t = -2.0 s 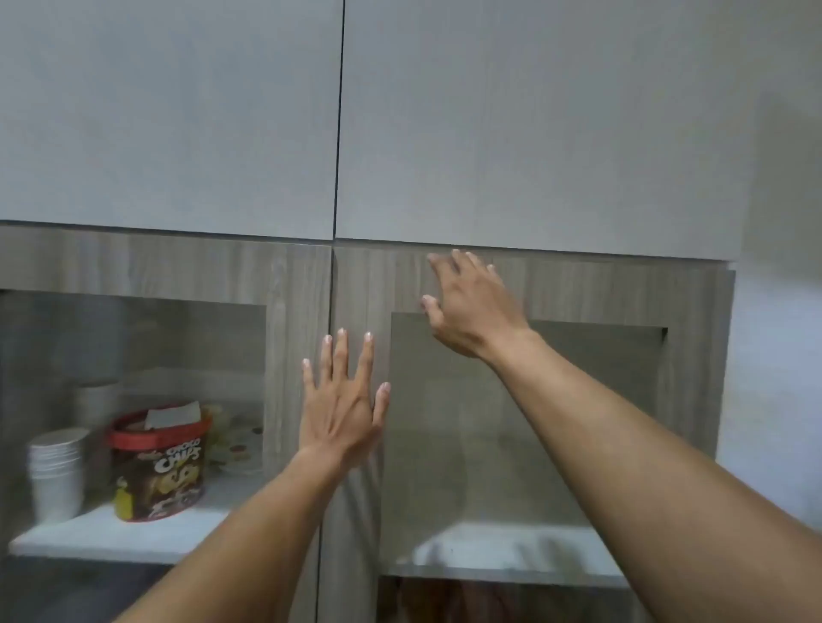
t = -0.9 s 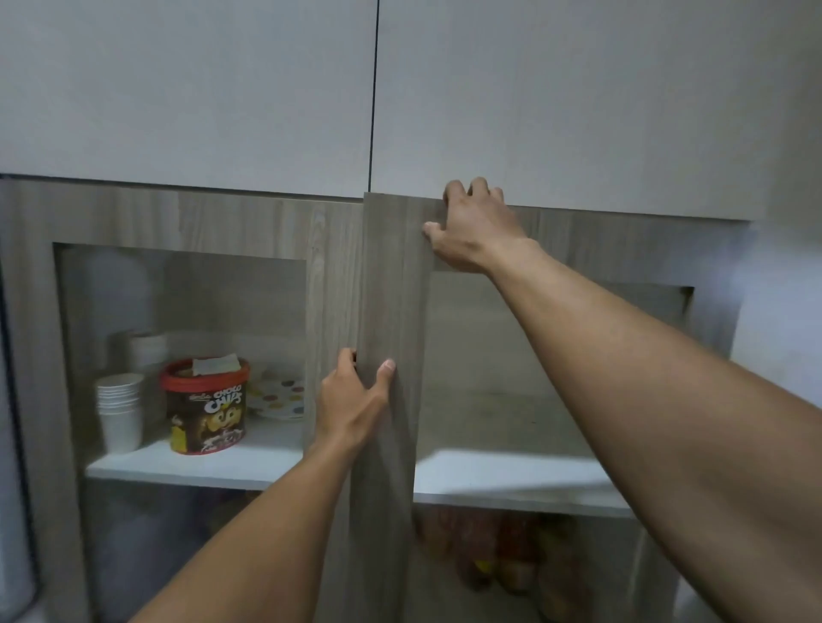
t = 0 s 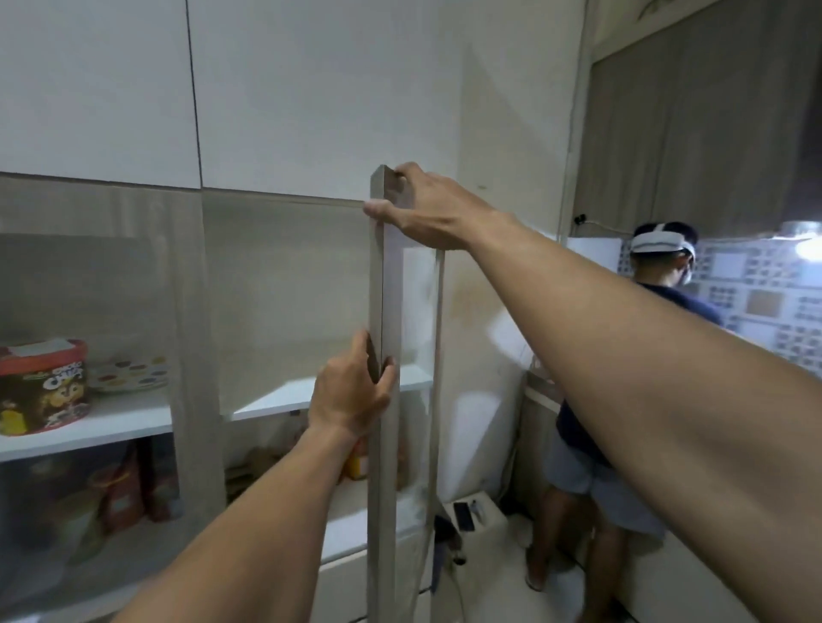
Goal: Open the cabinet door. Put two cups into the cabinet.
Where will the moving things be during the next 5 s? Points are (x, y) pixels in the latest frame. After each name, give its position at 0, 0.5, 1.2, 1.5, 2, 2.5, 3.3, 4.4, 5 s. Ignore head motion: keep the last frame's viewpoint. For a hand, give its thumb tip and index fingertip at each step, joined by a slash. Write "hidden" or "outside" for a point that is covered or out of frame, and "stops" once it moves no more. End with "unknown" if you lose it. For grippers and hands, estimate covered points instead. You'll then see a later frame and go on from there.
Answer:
wood-framed glass cabinet door: (405, 411) (518, 431) (556, 411) (562, 400) (568, 393) (576, 404) (547, 377) stops
left hand: (392, 358)/(371, 348) (603, 378)/(558, 313) (698, 366)/(647, 304) (711, 363)/(662, 302) (713, 362)/(687, 305) (611, 337)/(590, 296) (136, 370)/(110, 335) outside outside
right hand: (370, 199)/(399, 173) (598, 224)/(597, 176) (720, 247)/(716, 195) (722, 257)/(726, 199) (722, 270)/(732, 223) (671, 269)/(664, 221) (192, 325)/(205, 287) outside outside

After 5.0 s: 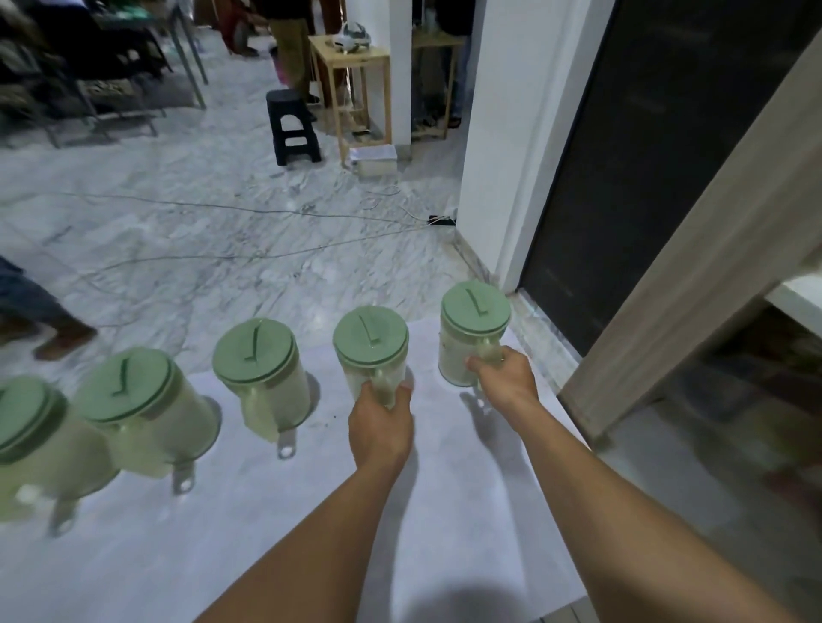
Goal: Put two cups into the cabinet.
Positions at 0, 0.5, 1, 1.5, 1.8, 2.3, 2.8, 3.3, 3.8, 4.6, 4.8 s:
translucent cup with green lid: (471, 333) (486, 333) (611, 366) hidden hidden hidden hidden hidden hidden hidden hidden
translucent cup with green lid: (372, 356) (387, 336) (405, 272) hidden hidden hidden hidden hidden hidden hidden hidden
left hand: (401, 381)/(391, 391) (402, 371)/(400, 377) (406, 335)/(410, 353) unknown
right hand: (468, 359)/(478, 357) (485, 350)/(483, 353) (615, 381)/(610, 396) unknown

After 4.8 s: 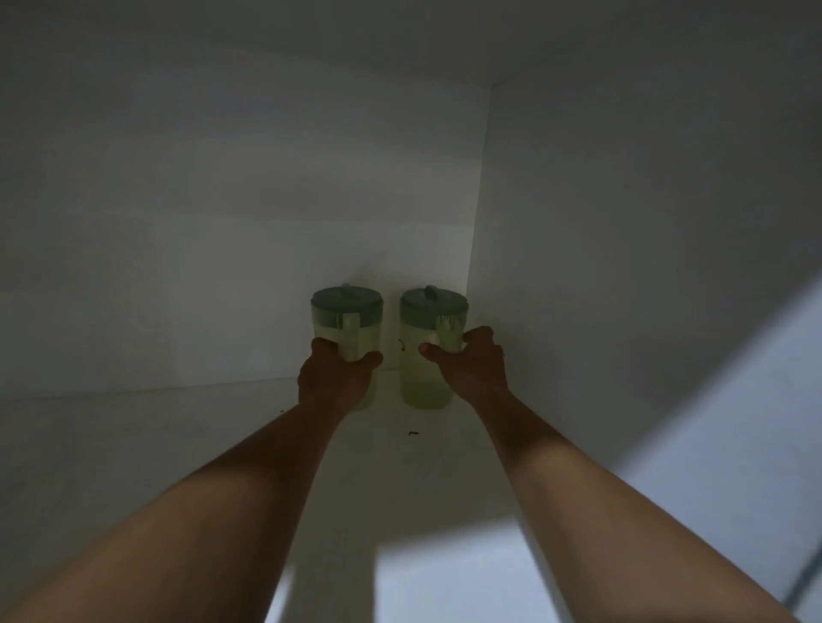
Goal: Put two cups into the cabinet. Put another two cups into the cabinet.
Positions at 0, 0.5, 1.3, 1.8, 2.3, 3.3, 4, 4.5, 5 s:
left hand: (379, 351)/(336, 348) (362, 371)/(303, 315) unknown
right hand: (419, 343)/(462, 338) (450, 369)/(497, 307) unknown

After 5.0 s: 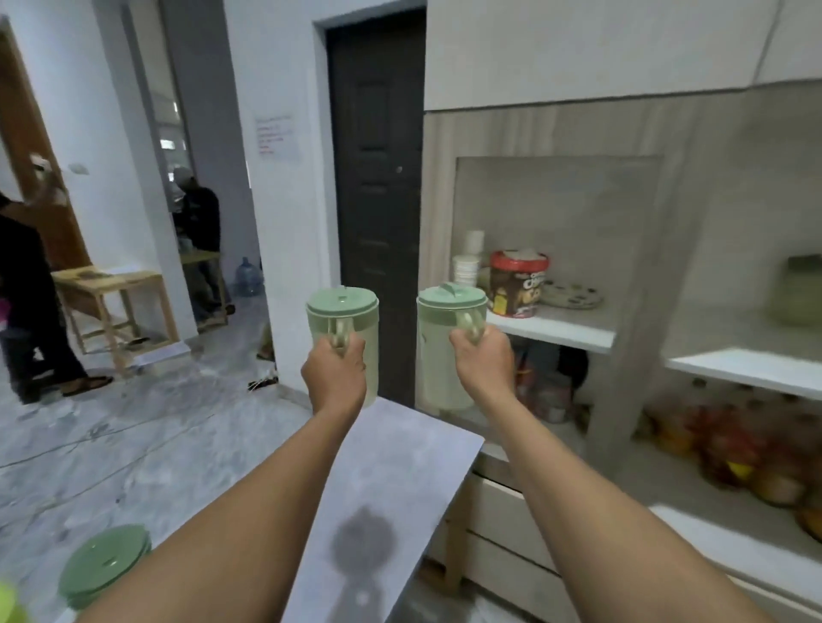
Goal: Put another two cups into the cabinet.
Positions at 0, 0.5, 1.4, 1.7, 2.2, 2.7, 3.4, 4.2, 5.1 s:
translucent cup with green lid: (451, 347) (769, 321) outside outside outside (788, 284) (769, 278) stops
translucent cup with green lid: (344, 344) (612, 287) outside outside (779, 265) (729, 276) (715, 272) stops
left hand: (353, 336)/(356, 353) (629, 266)/(625, 286) outside outside (786, 258)/(776, 268) (739, 270)/(730, 278) (729, 266)/(706, 271) (808, 252)/(789, 222) (659, 274)/(633, 253)
right hand: (457, 329)/(456, 341) (792, 292)/(787, 309) outside outside outside (788, 280)/(794, 287) (764, 271)/(770, 282) outside (707, 252)/(713, 227)

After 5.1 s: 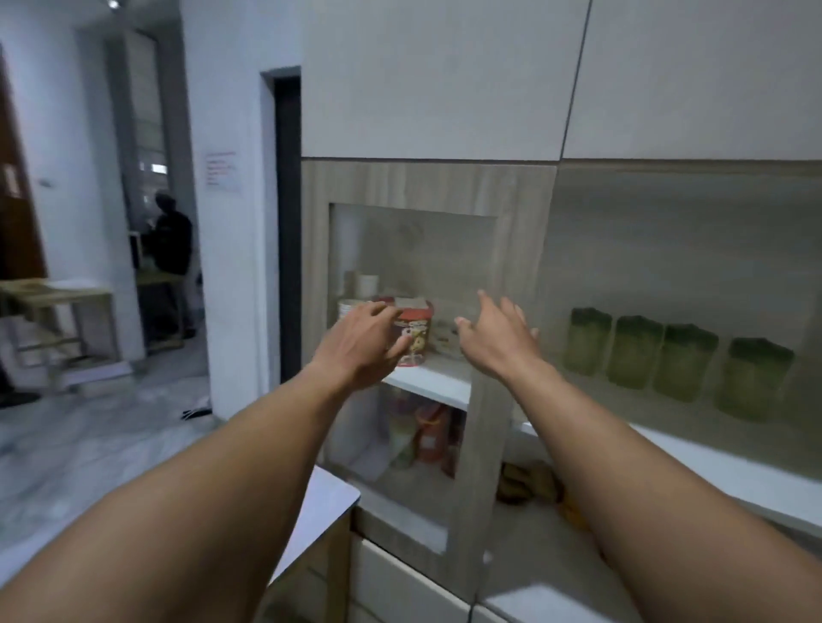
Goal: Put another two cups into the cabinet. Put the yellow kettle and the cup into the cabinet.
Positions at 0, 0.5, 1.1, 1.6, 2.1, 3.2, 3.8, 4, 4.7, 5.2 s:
translucent cup with green lid: hidden hidden outside outside outside (82, 450) (487, 403) (588, 408) (730, 384) (733, 389)
yellow-green plastic kettle: hidden outside outside outside outside outside (338, 368) (435, 365) (608, 338) (643, 356)
left hand: (410, 335)/(402, 311) (12, 398)/outside outside outside outside outside (343, 329)/(341, 356) (439, 324)/(437, 351) (615, 305)/(612, 322) (651, 326)/(650, 338)
right hand: (461, 316)/(484, 291) (102, 351)/(149, 317) outside outside outside (74, 444)/(68, 458) (492, 379)/(491, 392) (597, 386)/(594, 399) (743, 372)/(737, 383) (741, 373)/(735, 381)

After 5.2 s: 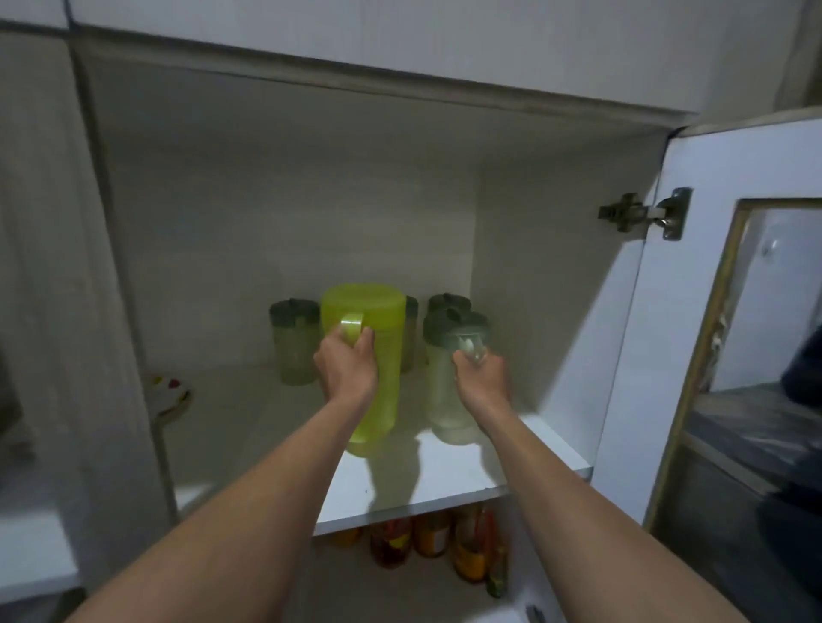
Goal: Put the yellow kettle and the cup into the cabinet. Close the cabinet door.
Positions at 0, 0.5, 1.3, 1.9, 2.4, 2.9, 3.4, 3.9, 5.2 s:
wood-framed glass cabinet door: (719, 385) (719, 385) (719, 385) (719, 385) (719, 385) outside outside outside (428, 400)
translucent cup with green lid: (456, 376) (444, 354) (448, 372) stops
yellow-green plastic kettle: (363, 364) (375, 352) (382, 349) stops
left hand: (361, 327)/(365, 342) (382, 325)/(369, 335) (419, 326)/(392, 315) (661, 284)/(603, 251) unknown
right hand: (458, 354)/(455, 366) (441, 352)/(441, 360) (484, 362)/(502, 341) outside unknown

